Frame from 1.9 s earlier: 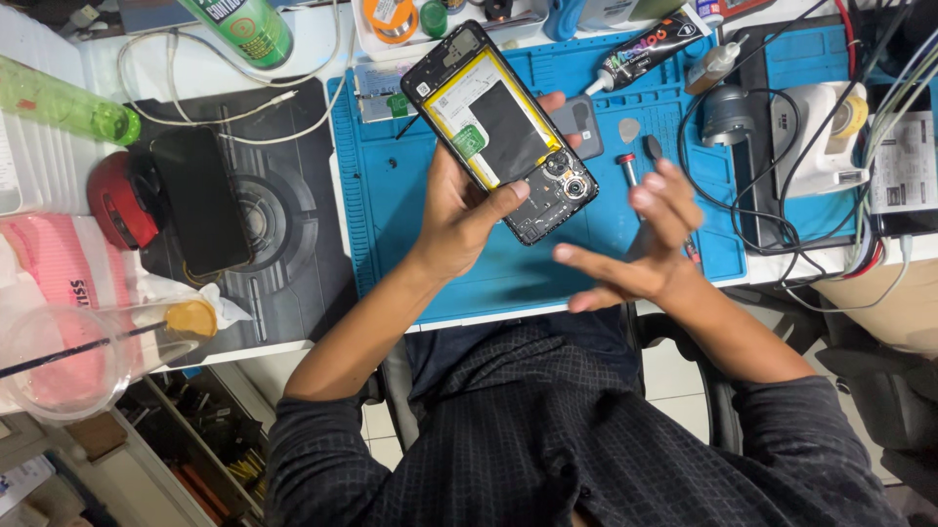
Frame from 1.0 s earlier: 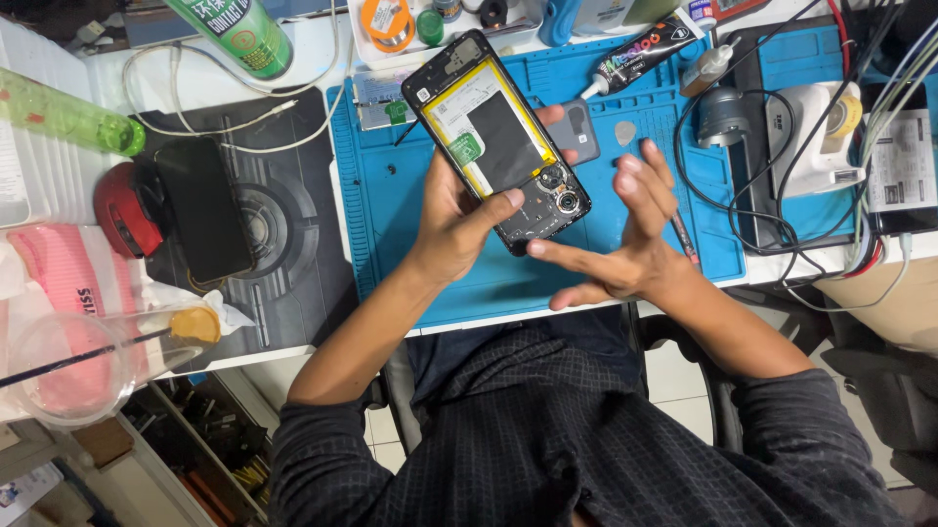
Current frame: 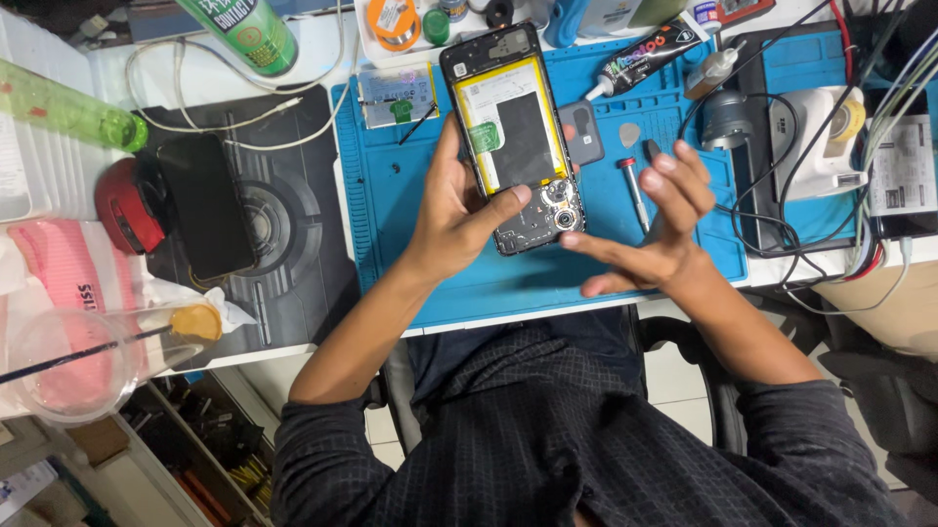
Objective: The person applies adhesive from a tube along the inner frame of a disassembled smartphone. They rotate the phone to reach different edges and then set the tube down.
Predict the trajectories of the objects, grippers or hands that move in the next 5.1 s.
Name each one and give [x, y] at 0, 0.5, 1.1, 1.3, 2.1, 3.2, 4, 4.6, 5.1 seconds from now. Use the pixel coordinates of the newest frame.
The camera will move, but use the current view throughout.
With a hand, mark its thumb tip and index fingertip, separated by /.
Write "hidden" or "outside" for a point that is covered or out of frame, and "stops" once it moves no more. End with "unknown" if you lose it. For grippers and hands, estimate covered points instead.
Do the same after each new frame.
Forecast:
disassembled smartphone with exposed battery: [511, 139] [524, 155] [539, 172] [548, 170] [545, 170] [551, 182] [554, 200] [553, 204] [548, 206]
left hand: [530, 193]/[501, 97] [535, 202]/[515, 106] [540, 216]/[534, 119] [543, 220]/[536, 118] [536, 217]/[537, 111] [538, 221]/[545, 126] [544, 231]/[554, 148] [546, 226]/[549, 155] [543, 228]/[543, 153]
right hand: [577, 301]/[564, 239] [575, 336]/[546, 271] [610, 368]/[574, 301] [588, 356]/[551, 291] [608, 392]/[549, 293] [610, 391]/[550, 301] [628, 337]/[584, 226] [630, 336]/[585, 237] [618, 366]/[571, 260]

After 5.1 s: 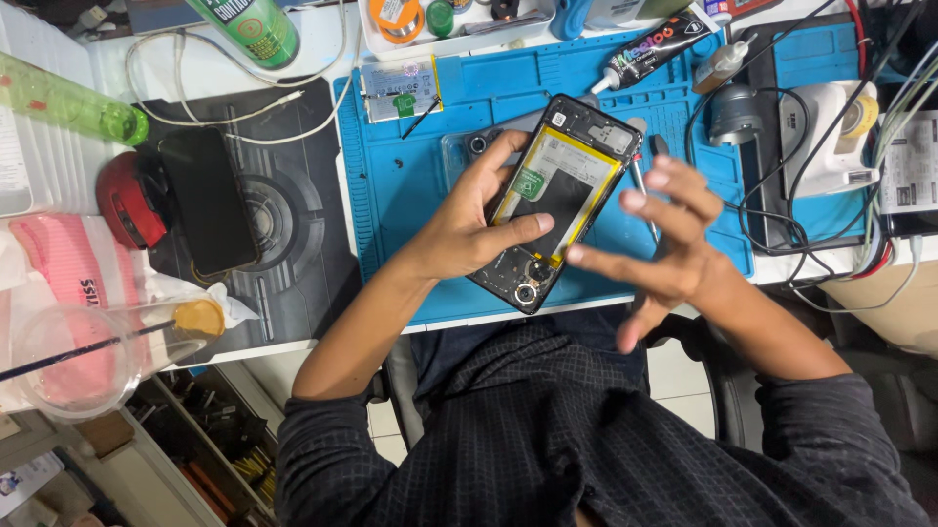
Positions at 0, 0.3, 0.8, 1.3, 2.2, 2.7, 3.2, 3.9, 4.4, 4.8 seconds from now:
disassembled smartphone with exposed battery: [554, 203] [557, 209] [550, 207] [547, 207] [546, 210] [542, 218] [544, 236] [533, 212] [509, 167] [496, 162]
left hand: [549, 225]/[550, 149] [550, 233]/[552, 160] [545, 230]/[549, 155] [547, 214]/[551, 147] [545, 220]/[548, 147] [550, 209]/[552, 149] [551, 234]/[562, 175] [538, 190]/[533, 134] [502, 141]/[504, 97] [475, 154]/[487, 107]
right hand: [623, 366]/[577, 259] [635, 349]/[583, 249] [630, 347]/[584, 240] [615, 326]/[627, 240] [657, 332]/[663, 204] [639, 386]/[624, 287] [683, 321]/[702, 189] [609, 342]/[632, 237] [622, 353]/[648, 243] [621, 336]/[667, 232]

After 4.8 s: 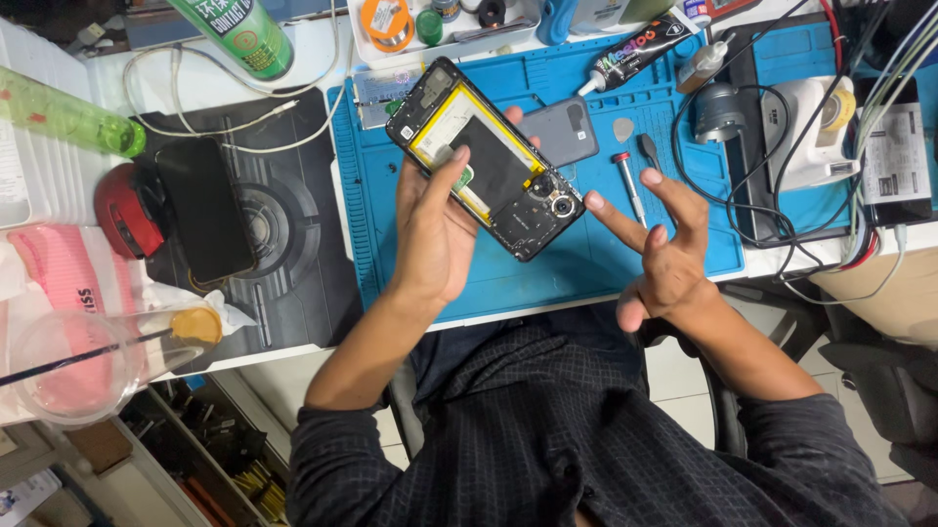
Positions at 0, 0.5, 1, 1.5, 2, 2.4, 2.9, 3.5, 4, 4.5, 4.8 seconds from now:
disassembled smartphone with exposed battery: [485, 160] [487, 194] [480, 210] [482, 217] [487, 227] [527, 229] [527, 204] [511, 181] [515, 170] [495, 165] [491, 165]
left hand: [464, 152]/[475, 107] [354, 228]/[476, 139] [359, 232]/[474, 156] [365, 256]/[477, 168] [393, 309]/[465, 189] [441, 271]/[503, 160] [429, 241]/[511, 169] [439, 233]/[476, 135] [433, 217]/[510, 111] [480, 234]/[481, 67] [421, 204]/[485, 81]
right hand: [612, 327]/[653, 222] [598, 303]/[656, 182] [592, 331]/[646, 213] [601, 341]/[662, 221] [572, 320]/[659, 215] [577, 293]/[668, 174] [565, 349]/[639, 228] [572, 399]/[620, 278] [585, 385]/[638, 274] [600, 343]/[656, 222] [597, 330]/[652, 213]

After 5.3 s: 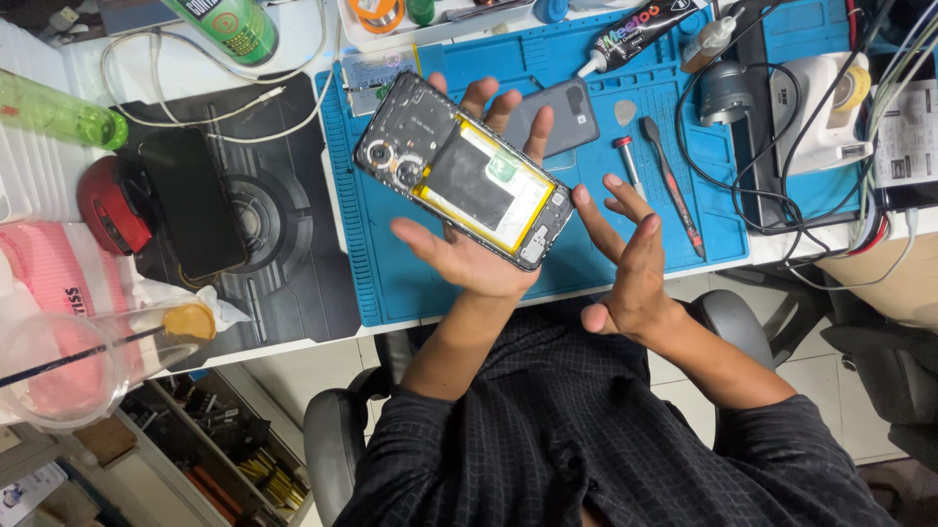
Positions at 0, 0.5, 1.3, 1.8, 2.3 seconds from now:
disassembled smartphone with exposed battery: [463, 173] [455, 188] [464, 182] [456, 194] [459, 216]
left hand: [381, 234]/[442, 103] [390, 272]/[408, 119] [368, 231]/[435, 110] [378, 268]/[437, 128] [389, 273]/[419, 145]
right hand: [576, 320]/[653, 220] [577, 377]/[629, 263] [597, 329]/[646, 230] [583, 359]/[629, 244] [579, 373]/[631, 258]

